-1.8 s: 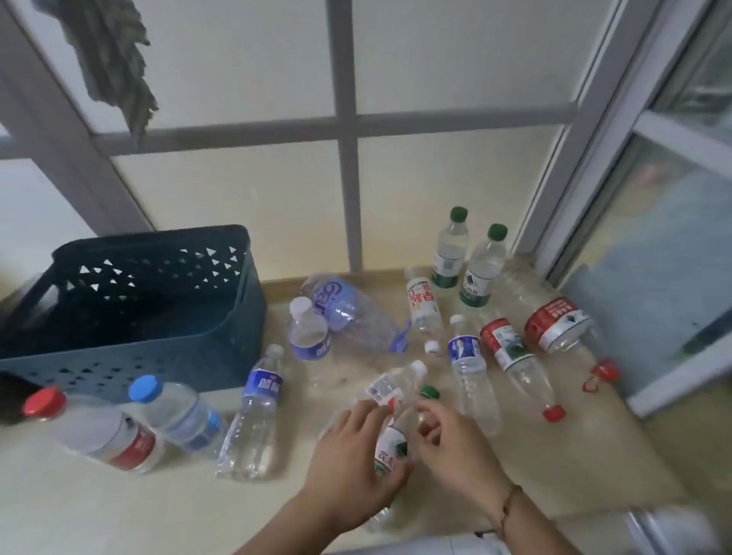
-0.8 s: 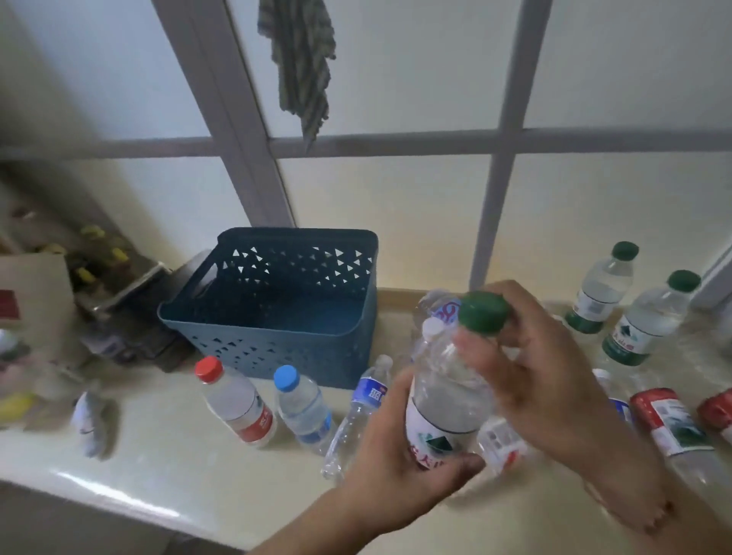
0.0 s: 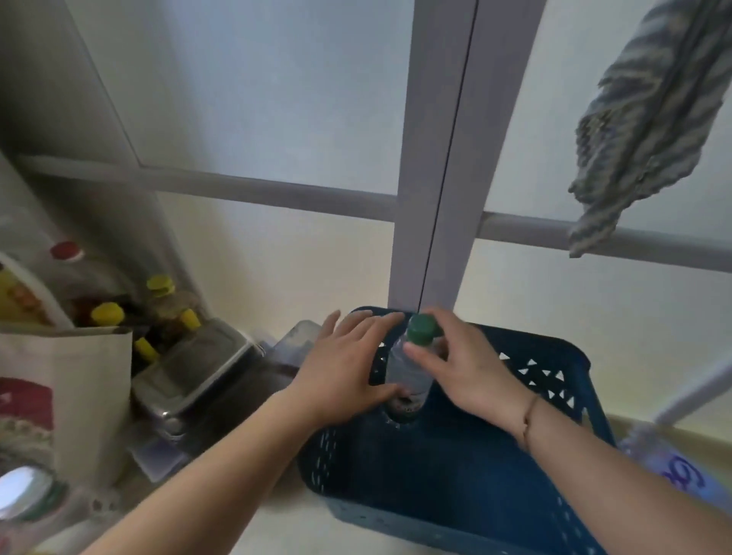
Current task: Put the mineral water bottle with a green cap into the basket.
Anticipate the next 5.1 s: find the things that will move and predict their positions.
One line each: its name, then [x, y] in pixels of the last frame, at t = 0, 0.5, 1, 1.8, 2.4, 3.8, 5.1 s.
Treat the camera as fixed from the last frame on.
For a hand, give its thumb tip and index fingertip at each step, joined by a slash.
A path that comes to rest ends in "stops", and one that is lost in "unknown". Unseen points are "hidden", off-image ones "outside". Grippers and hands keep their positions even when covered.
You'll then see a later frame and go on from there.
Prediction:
green-capped water bottle: [412, 371] [375, 362] [375, 364] [423, 388] [470, 410] stops
left hand: [407, 385]/[403, 310] [361, 354]/[371, 322] [404, 365]/[384, 303] outside outside outside outside
right hand: [403, 343]/[411, 333] [370, 336]/[368, 323] [458, 411]/[452, 348] outside outside outside outside

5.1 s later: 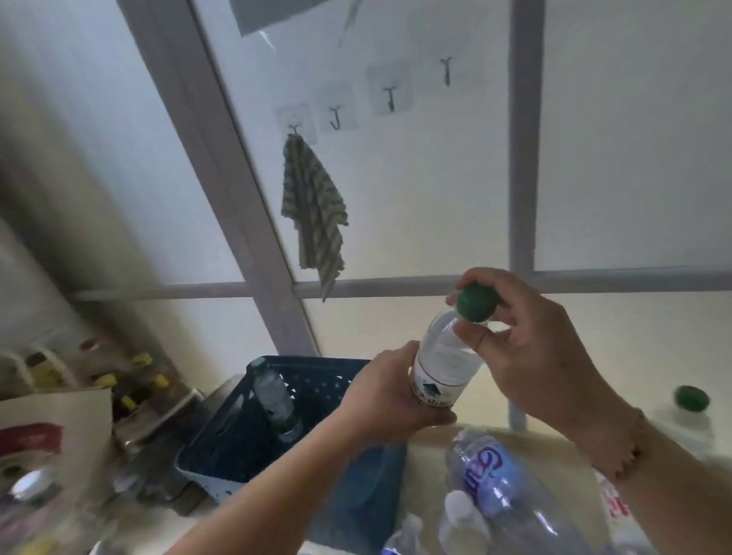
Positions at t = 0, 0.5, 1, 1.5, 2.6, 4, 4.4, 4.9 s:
green-capped water bottle: [277, 403] [251, 390] [268, 392] [275, 401] hidden [275, 399] stops
green-capped water bottle: [450, 352] [274, 394] [287, 392] [295, 400] hidden [302, 398] stops
green-capped water bottle: [684, 426] [684, 426] [684, 426] [684, 426] [684, 426] [549, 360] [309, 360] [318, 389]
left hand: [457, 418]/[439, 364] [256, 411]/[260, 378] [271, 392]/[270, 350] [263, 401]/[278, 361] [686, 487]/[632, 417] [556, 451]/[525, 366] [318, 406]/[296, 352] [303, 398]/[305, 386]
right hand: [451, 326]/[454, 290] [265, 374]/[265, 361] [274, 372]/[279, 356] [281, 395]/[287, 353] [705, 465]/[721, 437] [601, 262]/[564, 248] [298, 313]/[295, 295] [306, 374]/[298, 356]

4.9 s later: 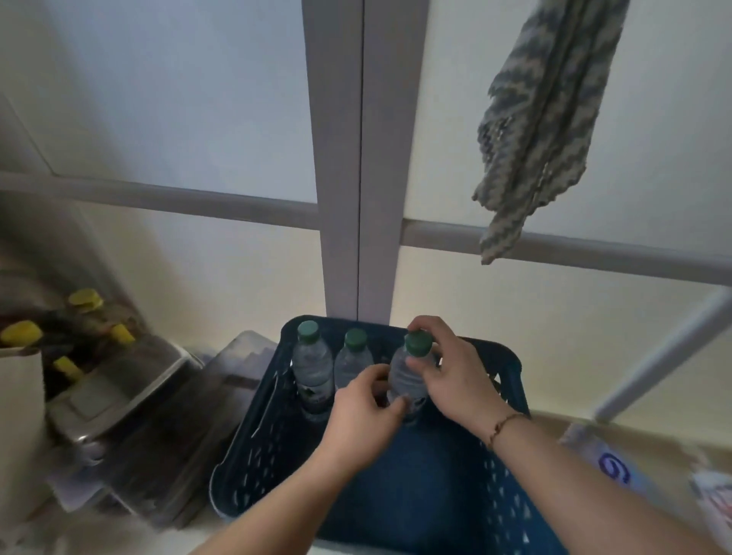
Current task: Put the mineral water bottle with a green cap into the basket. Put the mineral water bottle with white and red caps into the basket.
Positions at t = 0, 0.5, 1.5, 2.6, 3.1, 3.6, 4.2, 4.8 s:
green-capped water bottle: [411, 375] [391, 374] [389, 385] [395, 377] stops
white-capped bottle with red and white label: hidden hidden hidden outside outside outside hidden [310, 424]
left hand: [408, 395]/[401, 374] [403, 383]/[408, 381] [330, 366]/[340, 381] [588, 534]/[590, 490] outside outside outside [313, 412]/[312, 378]
right hand: [410, 359]/[407, 336] [390, 361]/[384, 335] [383, 387]/[381, 335] [540, 465]/[537, 420] outside outside unknown

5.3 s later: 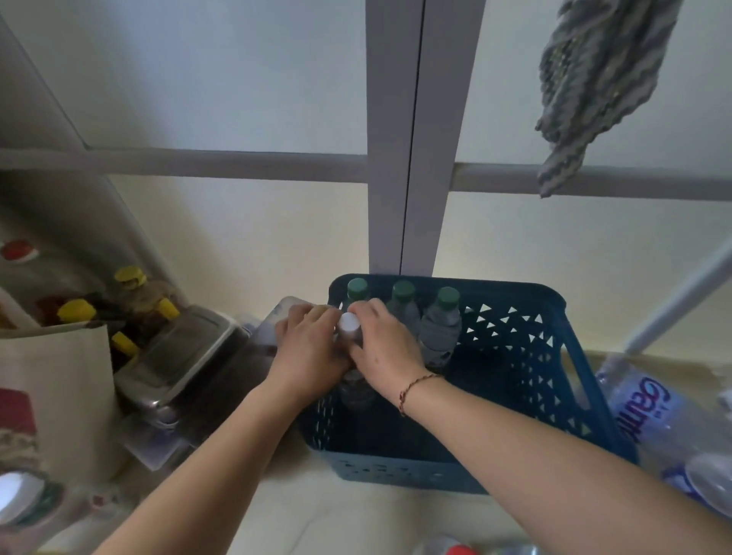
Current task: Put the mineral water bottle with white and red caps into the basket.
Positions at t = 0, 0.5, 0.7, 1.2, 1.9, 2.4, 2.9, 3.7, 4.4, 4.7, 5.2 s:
red-capped water bottle: [448, 547] [448, 547] outside [437, 499] [397, 346] [390, 360] hidden hidden hidden [393, 349] [393, 349]
red-capped water bottle with picture label: outside outside outside outside outside outside outside outside outside outside [490, 321]
left hand: [348, 347]/[345, 325] [384, 507]/[363, 452] outside/[421, 542] outside/[440, 491] [403, 350]/[382, 313] [399, 365]/[395, 345] outside outside outside outside [501, 379]/[481, 353]
right hand: [343, 335]/[348, 312] [431, 439]/[420, 407] outside [476, 520]/[447, 459] [399, 322]/[395, 298] [394, 346]/[399, 316] outside outside outside outside [519, 266]/[520, 236]

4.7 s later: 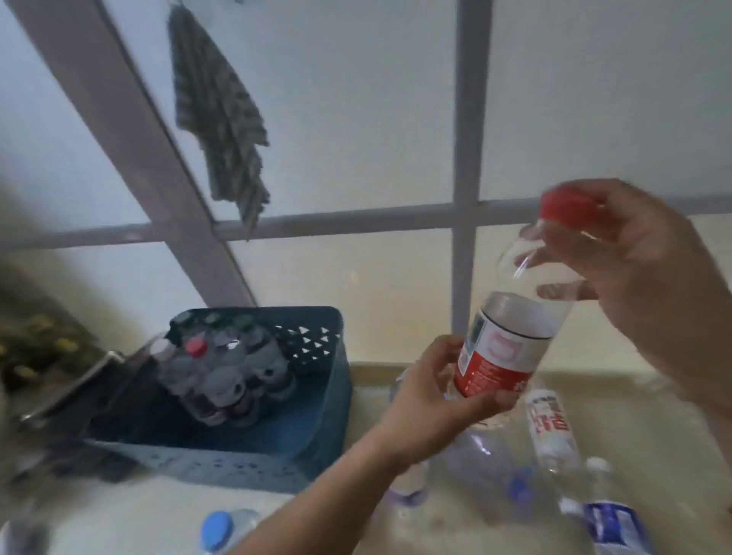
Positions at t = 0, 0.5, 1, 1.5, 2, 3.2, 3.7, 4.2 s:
red-capped water bottle with picture label: [517, 318] [238, 337] [241, 374] stops
white-capped bottle with red lettering: [552, 435] [552, 435] [552, 435] [552, 435] [552, 435] [572, 416] [630, 358] [321, 270]
left hand: [513, 403]/[484, 352] [230, 382]/[236, 363] [224, 382]/[231, 389] [198, 362]/[219, 382] [445, 382]/[466, 357] [550, 376]/[534, 377] [569, 387]/[597, 419] [297, 348]/[301, 304]
right hand: [545, 225]/[545, 197] [188, 294]/[194, 273] [212, 363]/[217, 342] [207, 371]/[227, 331] [512, 426]/[516, 398] [629, 452]/[618, 434] [687, 296]/[694, 279] [309, 187]/[305, 168]

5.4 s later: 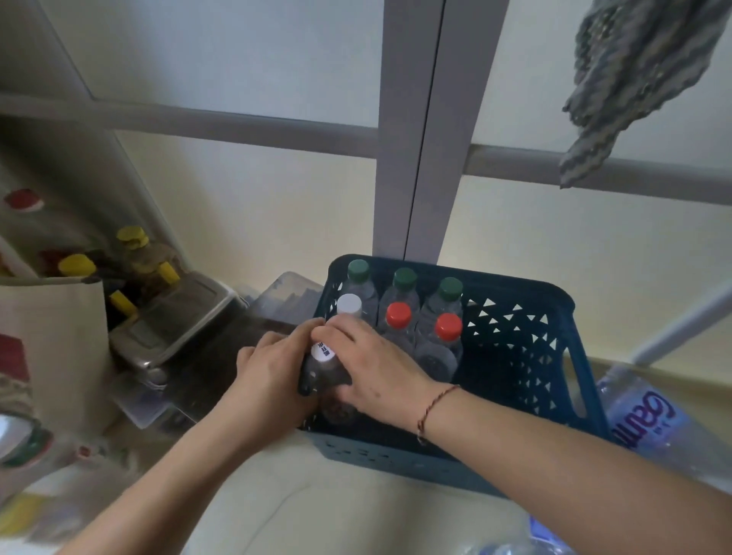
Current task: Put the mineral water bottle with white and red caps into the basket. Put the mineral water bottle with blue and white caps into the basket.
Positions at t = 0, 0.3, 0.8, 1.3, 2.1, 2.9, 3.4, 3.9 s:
blue-capped water bottle: outside outside outside outside [536, 339] [383, 388] [392, 394] [392, 394]
left hand: [332, 385]/[325, 308] [329, 378]/[320, 300] outside/[441, 521] outside/[487, 546] [517, 440]/[478, 348] [389, 394]/[375, 313] [451, 465]/[451, 410] outside/[536, 528]
right hand: [332, 385]/[313, 332] [340, 381]/[319, 331] [404, 396]/[401, 323] outside/[531, 553] [656, 298]/[625, 247] [389, 376]/[370, 348] [480, 382]/[477, 334] outside

